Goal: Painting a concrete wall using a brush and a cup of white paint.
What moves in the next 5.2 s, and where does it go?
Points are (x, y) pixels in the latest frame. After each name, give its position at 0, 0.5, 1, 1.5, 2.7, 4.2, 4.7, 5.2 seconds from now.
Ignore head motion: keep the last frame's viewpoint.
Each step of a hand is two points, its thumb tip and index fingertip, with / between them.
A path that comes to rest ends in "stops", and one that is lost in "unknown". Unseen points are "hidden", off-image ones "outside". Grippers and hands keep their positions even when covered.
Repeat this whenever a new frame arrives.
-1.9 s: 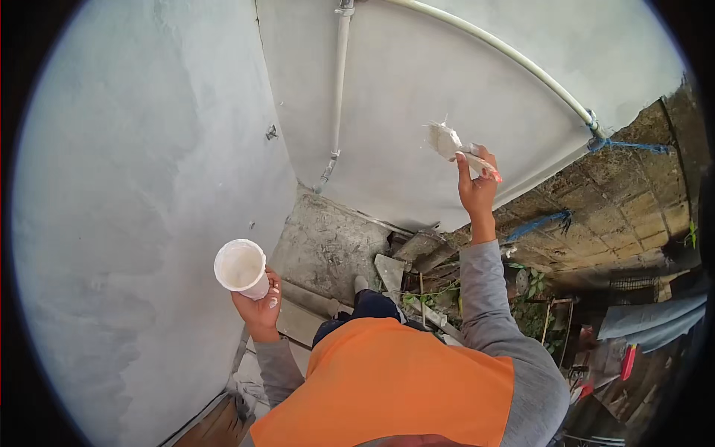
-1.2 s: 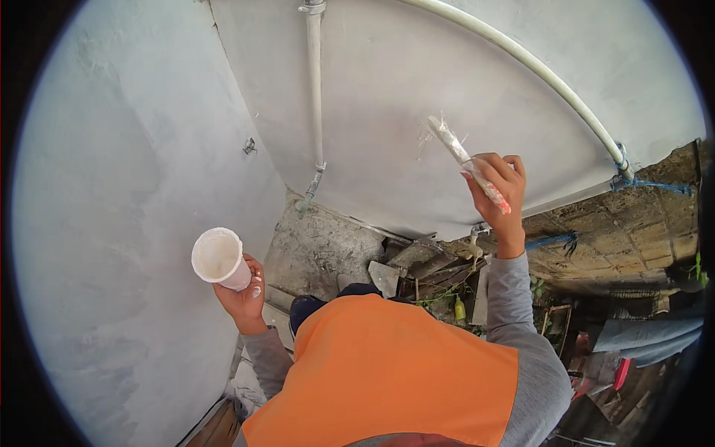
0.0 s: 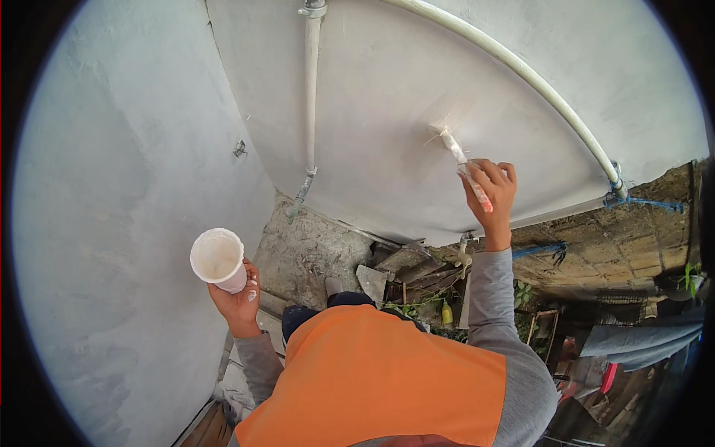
white plastic paint cup: (219, 259) (227, 249) (240, 245) (237, 243) (277, 233) (273, 226) (265, 222) (259, 224)
paintbrush with red-tipped handle: (463, 165) (411, 189) (464, 149) (495, 160) (410, 196) (453, 183) (498, 146) (394, 205)
left hand: (210, 266)/(223, 251) (216, 255)/(230, 241) (227, 249)/(240, 236) (226, 247)/(240, 235) (266, 233)/(282, 224) (261, 227)/(278, 218) (254, 225)/(271, 217) (249, 228)/(265, 219)
right hand: (465, 173)/(468, 166) (414, 198)/(418, 191) (461, 160)/(469, 155) (492, 168)/(499, 161) (414, 205)/(415, 198) (454, 202)/(455, 194) (493, 170)/(493, 162) (400, 216)/(394, 208)

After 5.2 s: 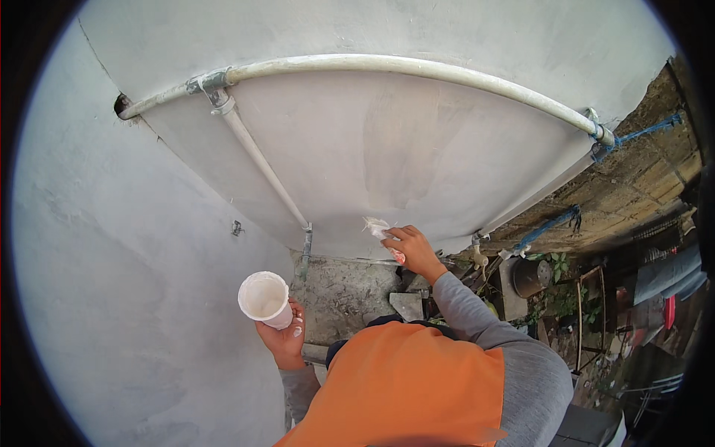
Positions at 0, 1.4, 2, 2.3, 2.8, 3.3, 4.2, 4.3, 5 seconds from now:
white plastic paint cup: (265, 298) (243, 295) (309, 309) (337, 307) (342, 294) (348, 288) (345, 288) (345, 288) (340, 281)
paintbrush with red-tipped handle: (384, 239) (364, 196) (375, 274) (397, 290) (367, 290) (354, 292) (358, 294) (358, 294) (359, 283)
left hand: (258, 304)/(269, 293) (229, 294)/(242, 286) (293, 304)/(307, 298) (320, 297)/(334, 293) (328, 282)/(340, 280) (339, 280)/(348, 280) (336, 276)/(346, 277) (337, 276)/(346, 277) (331, 272)/(340, 272)
right hand: (395, 247)/(386, 242) (367, 222)/(357, 213) (371, 282)/(374, 276) (400, 292)/(407, 289) (366, 291)/(371, 287) (351, 296)/(352, 286) (353, 292)/(354, 287) (353, 293)/(353, 287) (361, 280)/(362, 280)

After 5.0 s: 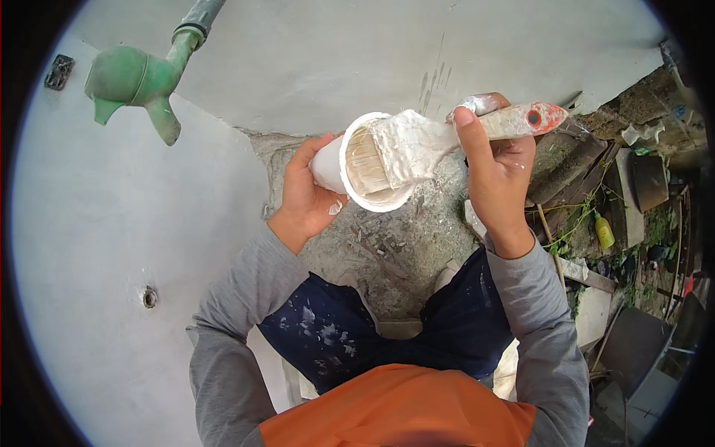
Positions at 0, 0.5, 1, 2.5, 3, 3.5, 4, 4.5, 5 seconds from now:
white plastic paint cup: (360, 162) (353, 149) (355, 149) (297, 116) (299, 116) (299, 114) (300, 118) (302, 117) (294, 121)
paintbrush with red-tipped handle: (447, 137) (436, 131) (437, 136) (473, 30) (437, 85) (446, 93) outside (434, 123) outside
left hand: (327, 136)/(358, 136) (312, 134)/(343, 131) (309, 141)/(340, 134) (248, 123)/(272, 117) (248, 123)/(272, 116) (247, 123)/(272, 114) (248, 123)/(273, 115) (245, 126)/(272, 115) (239, 129)/(265, 117)
right hand: (453, 117)/(455, 121) (474, 103)/(470, 109) (472, 113)/(461, 123) (477, 41)/(481, 30) (446, 91)/(442, 87) (455, 101)/(454, 93) (527, 2)/outside (444, 129)/(435, 127) outside

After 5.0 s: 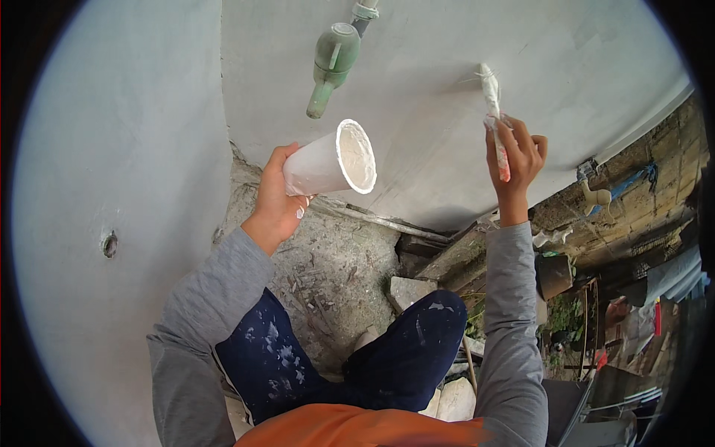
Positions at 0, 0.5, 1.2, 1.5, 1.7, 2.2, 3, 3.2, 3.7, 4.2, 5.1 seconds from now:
white plastic paint cup: (332, 160) (332, 160) (332, 158) (318, 161) (308, 178) (315, 211) (318, 206) (320, 205) (319, 215) (316, 200) (318, 193)
paintbrush with red-tipped handle: (495, 120) (373, 205) (374, 201) (393, 188) (420, 190) (401, 233) (408, 213) (402, 209) (378, 240) (397, 216) (387, 207)
left hand: (292, 143)/(307, 146) (290, 146)/(304, 149) (287, 144)/(304, 148) (279, 145)/(298, 148) (282, 153)/(299, 160) (298, 174)/(315, 184) (302, 175)/(320, 185) (303, 173)/(322, 183) (306, 179)/(324, 190) (298, 174)/(318, 179) (295, 175)/(311, 177)
right hand: (486, 135)/(488, 127) (380, 212)/(376, 210) (373, 213)/(370, 209) (386, 191)/(390, 188) (439, 186)/(434, 187) (391, 234)/(399, 227) (413, 205)/(413, 208) (417, 200)/(415, 203) (360, 237)/(376, 231) (393, 206)/(395, 211) (413, 203)/(405, 209)

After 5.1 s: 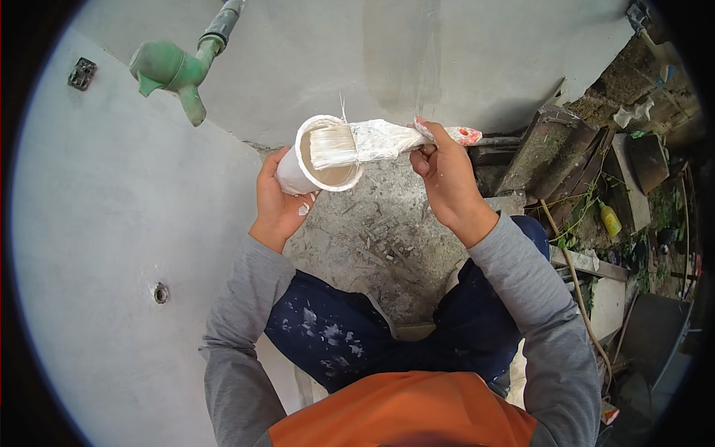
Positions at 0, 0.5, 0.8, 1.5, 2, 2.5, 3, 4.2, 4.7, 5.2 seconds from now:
white plastic paint cup: (321, 155) (319, 154) (313, 155) (319, 151) (320, 152) (320, 149) (324, 149) (321, 147) (323, 144) (310, 185)
paintbrush with red-tipped handle: (391, 140) (380, 140) (463, 48) (470, 111) (489, 19) (471, 87) (503, 65) (443, 106) outside (467, 61)
left hand: (283, 152)/(307, 142) (282, 148)/(305, 142) (276, 150)/(298, 142) (276, 147)/(298, 141) (276, 147)/(296, 141) (274, 147)/(294, 140) (280, 142)/(298, 138) (276, 144)/(295, 139) (280, 141)/(296, 136) (264, 191)/(286, 174)
right hand: (421, 121)/(415, 132) (417, 133)/(406, 142) (495, 69)/(484, 71) (485, 106)/(479, 112) (505, 27)/(500, 40) (483, 80)/(481, 89) (514, 71)/(506, 81) (454, 98)/(455, 105) outside (489, 64)/(488, 69)

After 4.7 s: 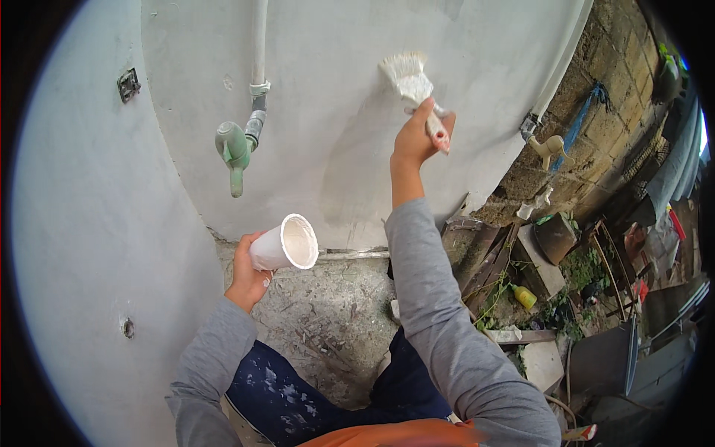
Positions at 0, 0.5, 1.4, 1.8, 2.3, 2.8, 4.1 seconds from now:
white plastic paint cup: (286, 244) (279, 270) (323, 301) (323, 302) (317, 306) (310, 307) (314, 292)
paintbrush with red-tipped handle: (419, 99) (395, 191) (366, 270) (364, 282) (347, 295) (344, 283) (353, 259)
left hand: (255, 234)/(266, 234) (244, 267)/(261, 259) (285, 300)/(298, 282) (284, 300)/(290, 284) (280, 303)/(288, 286) (275, 307)/(288, 288) (279, 302)/(291, 282)
right hand: (430, 103)/(429, 116) (409, 192)/(409, 196) (362, 263)/(372, 261) (345, 287)/(350, 274) (328, 303)/(331, 290) (330, 295)/(339, 282) (365, 233)/(367, 238)

